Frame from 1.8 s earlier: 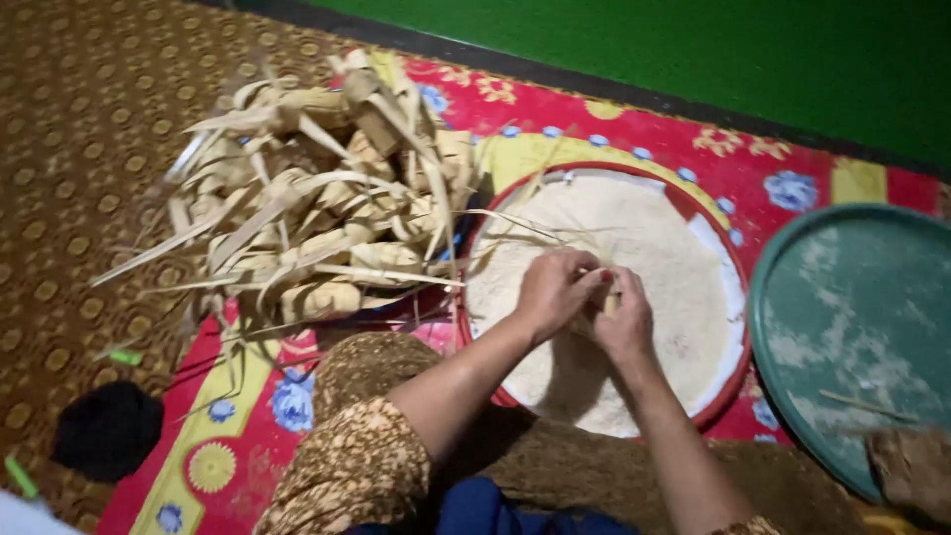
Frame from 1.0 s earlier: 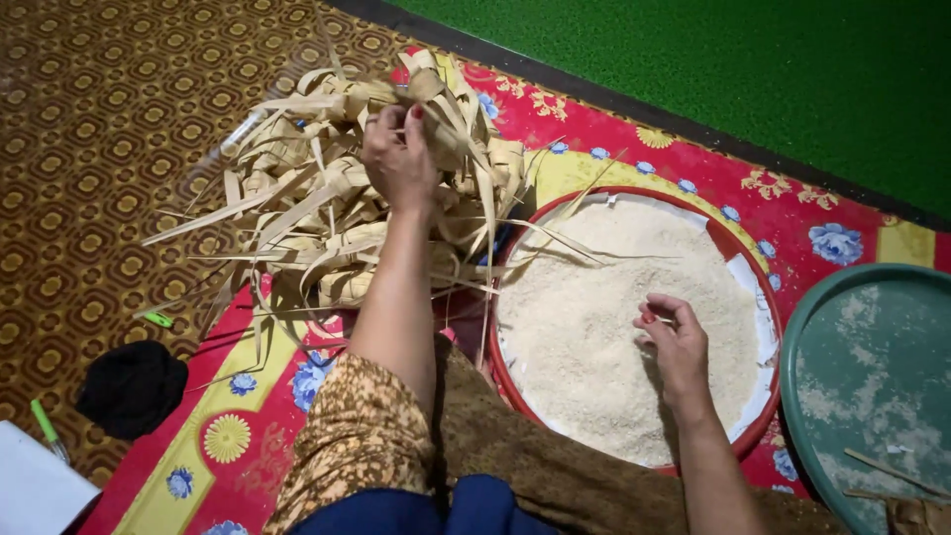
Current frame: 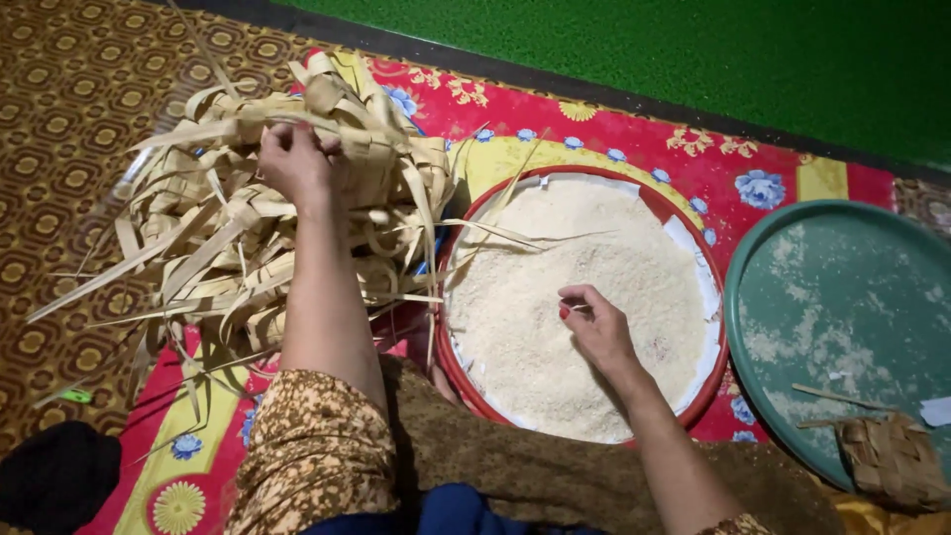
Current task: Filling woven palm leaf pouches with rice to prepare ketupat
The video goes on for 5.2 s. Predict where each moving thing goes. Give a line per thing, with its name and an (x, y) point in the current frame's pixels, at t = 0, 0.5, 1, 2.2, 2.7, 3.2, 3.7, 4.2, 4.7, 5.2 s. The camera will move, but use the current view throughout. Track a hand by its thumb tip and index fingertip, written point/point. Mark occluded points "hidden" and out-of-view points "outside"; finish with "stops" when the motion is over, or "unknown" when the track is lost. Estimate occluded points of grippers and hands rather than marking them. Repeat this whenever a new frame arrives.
pale woven palm leaf pouch: (361, 168) (412, 177) (421, 168) (385, 218) (387, 194) stops
brown woven palm leaf pouch: (892, 458) (892, 458) (896, 461) (673, 305) (681, 310) (613, 295) (611, 322) (606, 321) (614, 317) (617, 306)
left hand: (302, 126)/(301, 124) (420, 170)/(377, 139) (516, 235)/(512, 210) (393, 249)/(394, 207) (344, 168)/(282, 162) (600, 298)/(595, 255) (601, 297)/(585, 256) (576, 284)/(580, 261) (606, 294)/(600, 277) (595, 289)/(624, 263)
right hand: (560, 314)/(559, 293) (749, 301)/(748, 272) (907, 415)/(933, 427) (653, 299)/(693, 266) (667, 310)/(697, 277) (613, 319)/(632, 255) (603, 334)/(617, 283) (600, 341)/(612, 277) (591, 344)/(624, 269) (595, 346)/(632, 267)

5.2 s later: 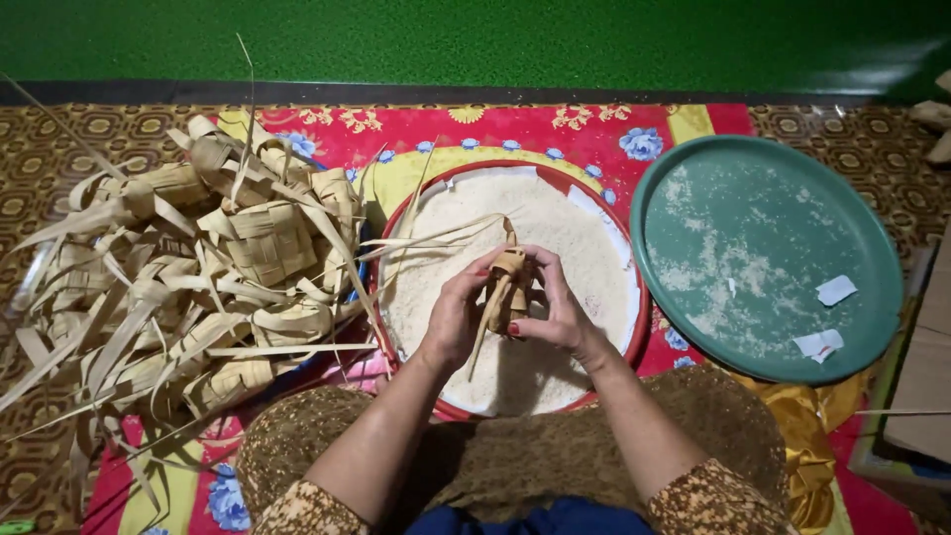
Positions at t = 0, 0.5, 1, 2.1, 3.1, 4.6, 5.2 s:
brown woven palm leaf pouch: (508, 290) (513, 280) (538, 273) (535, 269) (521, 309) (535, 315) (529, 307)
left hand: (487, 279)/(509, 247) (500, 276)/(480, 253) (494, 265)/(487, 242) (527, 272)/(490, 236) (541, 356)/(511, 274) (542, 357)/(523, 289) (546, 355)/(522, 279)
right hand: (504, 332)/(520, 249) (528, 275)/(564, 213) (546, 285)/(559, 225) (522, 291)/(552, 247) (535, 278)/(535, 258) (551, 269)/(559, 282) (542, 307)/(550, 304)

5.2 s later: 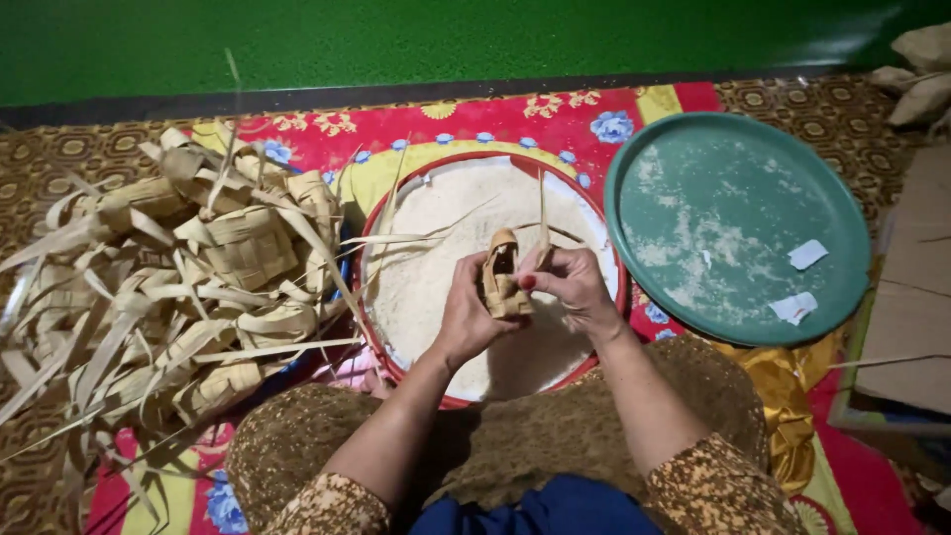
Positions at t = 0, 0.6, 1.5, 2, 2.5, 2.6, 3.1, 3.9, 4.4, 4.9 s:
brown woven palm leaf pouch: (505, 282) (486, 290) (476, 286) (474, 290) (479, 300) (482, 294) (481, 297) (462, 284) (475, 298) (485, 309)
left hand: (527, 329)/(498, 257) (465, 252)/(499, 268) (507, 300)/(466, 259) (507, 305)/(457, 268) (517, 299)/(468, 274) (507, 300)/(463, 273) (504, 296)/(488, 247) (471, 274)/(437, 222) (508, 298)/(459, 248) (517, 313)/(473, 260)
right hand: (517, 279)/(525, 276) (489, 293)/(478, 294) (584, 232)/(572, 227) (525, 246)/(515, 243) (491, 252)/(481, 235) (483, 276)/(471, 250) (497, 272)/(498, 240) (547, 268)/(554, 244) (520, 249)/(519, 250) (550, 199)/(520, 212)

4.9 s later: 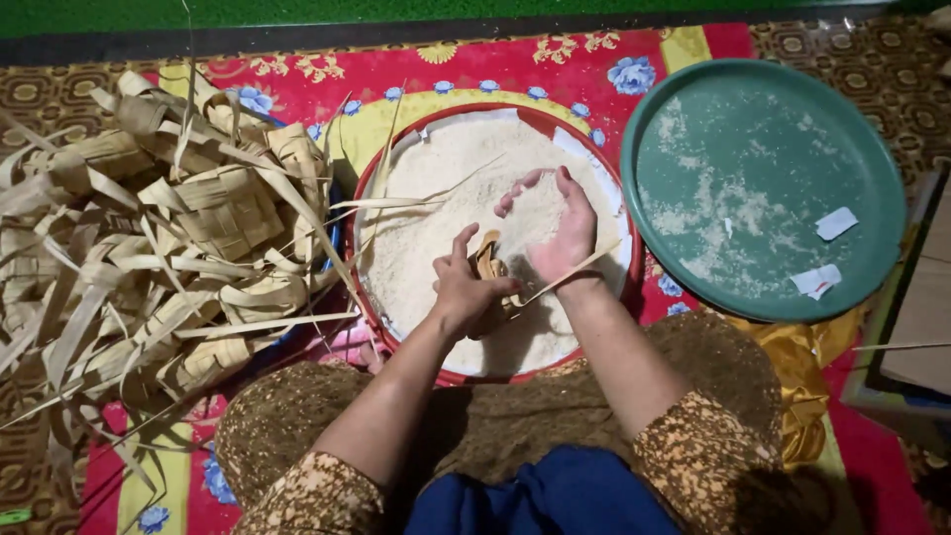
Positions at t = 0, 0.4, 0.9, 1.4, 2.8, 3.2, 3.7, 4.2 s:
brown woven palm leaf pouch: (492, 281) (487, 276) (478, 278) (490, 291) (491, 282) (455, 242) (436, 247) (469, 271)
left hand: (526, 287)/(479, 229) (518, 281)/(470, 223) (500, 280)/(454, 220) (515, 286)/(472, 226) (523, 290)/(473, 232) (476, 250)/(428, 190) (462, 249)/(411, 188) (482, 271)/(453, 209)
right hand: (566, 164)/(532, 179) (609, 166)/(573, 167) (529, 207)/(510, 208) (544, 189)/(511, 193) (554, 178)/(523, 179) (465, 286)/(477, 263) (494, 288)/(454, 256) (588, 202)/(590, 208)

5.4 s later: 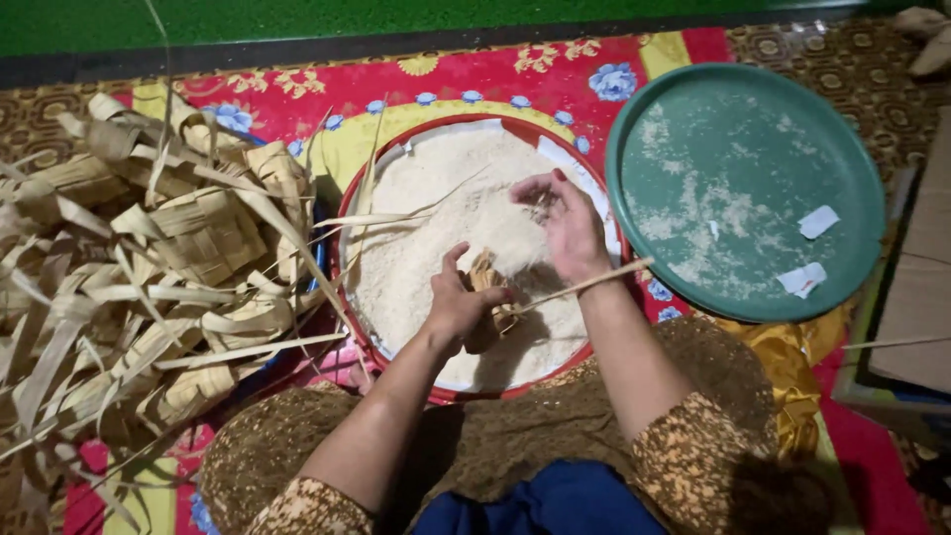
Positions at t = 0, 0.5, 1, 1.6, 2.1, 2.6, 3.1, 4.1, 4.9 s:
brown woven palm leaf pouch: (487, 297) (492, 288) (497, 299) (496, 294) (493, 293) (490, 298) (487, 277) (482, 252) (483, 275)
left hand: (515, 297)/(467, 247) (505, 288)/(472, 236) (514, 300)/(488, 242) (514, 294)/(480, 238) (518, 299)/(468, 247) (524, 307)/(480, 251) (506, 281)/(457, 233) (501, 284)/(463, 215) (508, 288)/(466, 250)
right hand: (561, 168)/(523, 182) (537, 220)/(529, 233) (567, 170)/(549, 172) (578, 204)/(569, 199) (539, 203)/(524, 207) (563, 164)/(532, 165) (535, 205)/(526, 207) (489, 241)/(476, 220) (546, 210)/(535, 211)

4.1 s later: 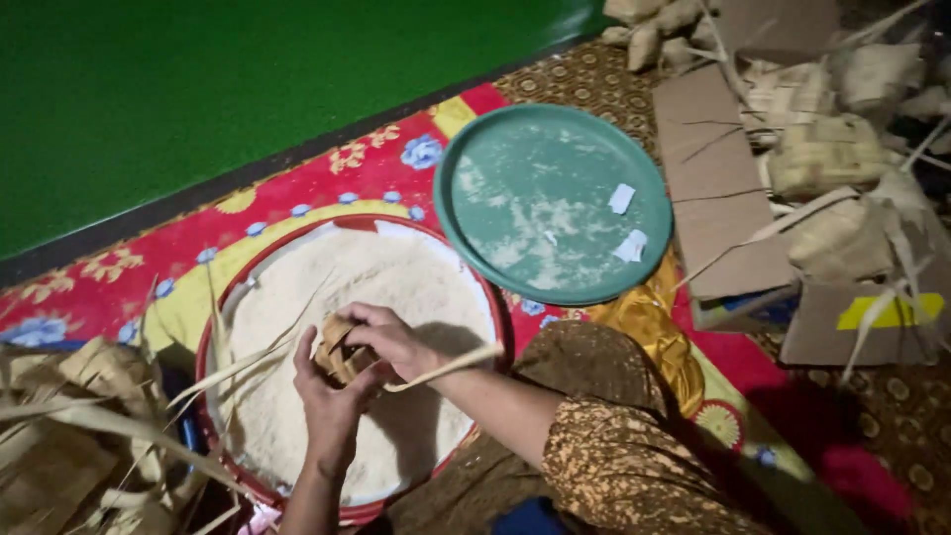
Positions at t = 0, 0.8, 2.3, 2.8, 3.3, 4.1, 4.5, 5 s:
brown woven palm leaf pouch: (348, 354) (365, 371) (357, 367) (355, 377) (360, 365) (351, 376) (358, 379) (362, 387)
left hand: (375, 376)/(315, 328) (390, 374)/(341, 355) (386, 369)/(335, 354) (393, 370)/(348, 355) (388, 368)/(343, 355) (366, 371)/(328, 360) (370, 376)/(338, 358) (376, 384)/(344, 361)
right hand: (351, 340)/(331, 326) (408, 283)/(399, 288) (380, 299)/(375, 302) (369, 263)/(345, 266) (346, 310)/(345, 288) (373, 347)/(397, 339) (379, 283)/(357, 298) (362, 355)/(327, 340)

